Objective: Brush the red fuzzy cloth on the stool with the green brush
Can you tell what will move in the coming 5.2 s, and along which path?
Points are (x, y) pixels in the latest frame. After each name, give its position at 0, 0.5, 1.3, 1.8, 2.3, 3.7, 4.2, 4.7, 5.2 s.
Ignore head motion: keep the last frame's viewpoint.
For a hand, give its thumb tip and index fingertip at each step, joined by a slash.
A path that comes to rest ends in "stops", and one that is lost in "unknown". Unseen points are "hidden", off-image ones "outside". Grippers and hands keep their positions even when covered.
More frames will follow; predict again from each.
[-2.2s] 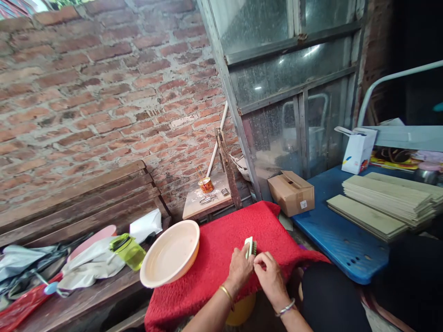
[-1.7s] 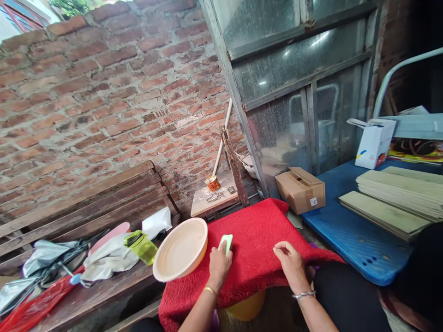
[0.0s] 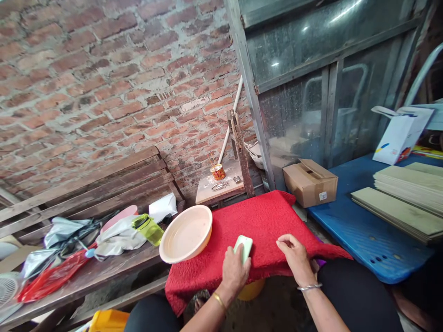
light green scrub brush: (243, 248) (241, 253) (218, 256) (268, 252) (226, 244) (237, 232) (266, 234) (249, 243) (258, 241)
left hand: (247, 260)/(242, 246) (244, 265)/(241, 250) (221, 264)/(218, 252) (269, 265)/(263, 248) (231, 250)/(225, 241) (241, 239)/(235, 231) (268, 242)/(263, 231) (253, 252)/(248, 242) (258, 261)/(258, 239)
right hand: (279, 240)/(279, 242) (279, 241)/(280, 243) (277, 242)/(279, 244) (277, 242)/(278, 244) (276, 243)/(277, 246) (273, 244)/(275, 248) (273, 245)/(274, 248) (263, 252)/(263, 252) (260, 251)/(261, 243)

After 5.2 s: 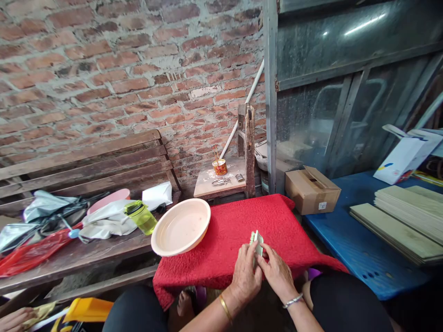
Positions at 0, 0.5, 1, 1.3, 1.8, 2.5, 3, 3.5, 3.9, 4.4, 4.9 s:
light green scrub brush: (257, 243) (257, 246) (257, 245) (256, 245) (253, 246) (252, 252) (303, 240) (250, 242) (287, 229) (269, 225) (250, 230)
left hand: (255, 265)/(257, 243) (259, 273)/(267, 252) (262, 268)/(271, 256) (264, 268)/(271, 257) (264, 271)/(270, 257) (237, 248)/(233, 237) stops
right hand: (258, 254)/(258, 246) (259, 253)/(257, 249) (259, 255)/(258, 247) (259, 255)/(258, 248) (259, 253)/(257, 247) (251, 263)/(249, 254) (294, 248)/(296, 243) (252, 252)/(251, 243) (281, 238)/(286, 232) (268, 234)/(270, 226) (251, 240)/(251, 233)

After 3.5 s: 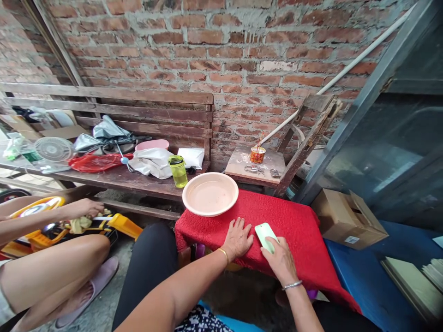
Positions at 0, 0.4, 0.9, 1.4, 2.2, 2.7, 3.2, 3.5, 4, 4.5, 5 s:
light green scrub brush: (267, 237) (310, 245) (290, 232) (269, 227) (259, 225) (290, 227) (277, 221) (285, 225) (268, 221) (276, 222) (271, 221)
right hand: (266, 247)/(267, 239) (300, 249)/(307, 246) (286, 240)/(290, 233) (268, 236)/(269, 229) (258, 233)/(259, 227) (282, 232)/(287, 229) (273, 228)/(276, 224) (278, 229)/(282, 226) (264, 227)/(266, 224) (270, 226)/(274, 225) (264, 225)/(267, 224)

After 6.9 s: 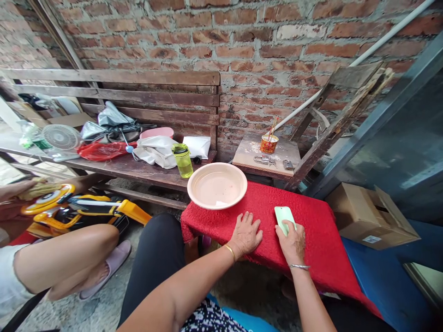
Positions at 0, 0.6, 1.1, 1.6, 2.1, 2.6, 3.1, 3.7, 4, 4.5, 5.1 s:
light green scrub brush: (285, 219) (284, 221) (289, 225) (307, 228) (288, 223) (281, 222) (282, 222) (283, 223) (283, 223) (297, 224) (279, 222)
right hand: (277, 225)/(282, 222) (277, 227)/(281, 223) (281, 229)/(285, 227) (297, 228)/(301, 228) (281, 227)/(284, 226) (276, 228)/(278, 226) (276, 228)/(279, 225) (276, 228)/(280, 226) (276, 228)/(280, 226) (290, 229)/(294, 228) (274, 229)/(277, 227)

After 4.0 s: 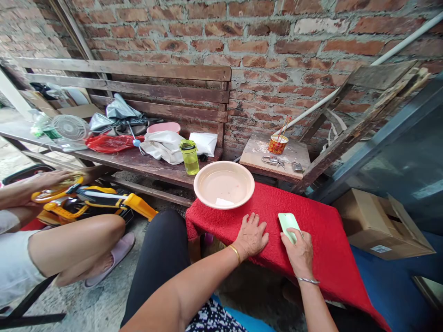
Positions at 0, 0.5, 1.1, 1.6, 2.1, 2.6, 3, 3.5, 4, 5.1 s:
light green scrub brush: (290, 227) (304, 229) (286, 226) (315, 232) (286, 227) (287, 227) (296, 228) (280, 228) stops
right hand: (283, 232)/(286, 229) (297, 233)/(301, 232) (280, 232)/(283, 230) (305, 232)/(309, 233) (280, 233)/(283, 231) (281, 232)/(284, 230) (290, 231)/(293, 231) (275, 234)/(279, 232) stops

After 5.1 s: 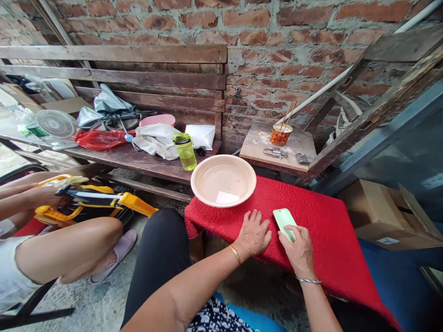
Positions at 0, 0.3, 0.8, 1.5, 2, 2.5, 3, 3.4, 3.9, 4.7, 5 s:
light green scrub brush: (286, 224) (288, 225) (335, 237) (336, 245) (344, 249) (322, 246) (316, 243) (316, 243) (316, 243) (327, 243) (338, 244)
right hand: (280, 231)/(283, 228) (282, 231)/(286, 228) (323, 238)/(327, 239) (326, 247)/(328, 247) (332, 252)/(335, 251) (316, 254)/(317, 250) (311, 252)/(313, 248) (311, 250)/(312, 246) (311, 248)/(313, 245) (323, 246)/(326, 245) (328, 245)/(331, 246)

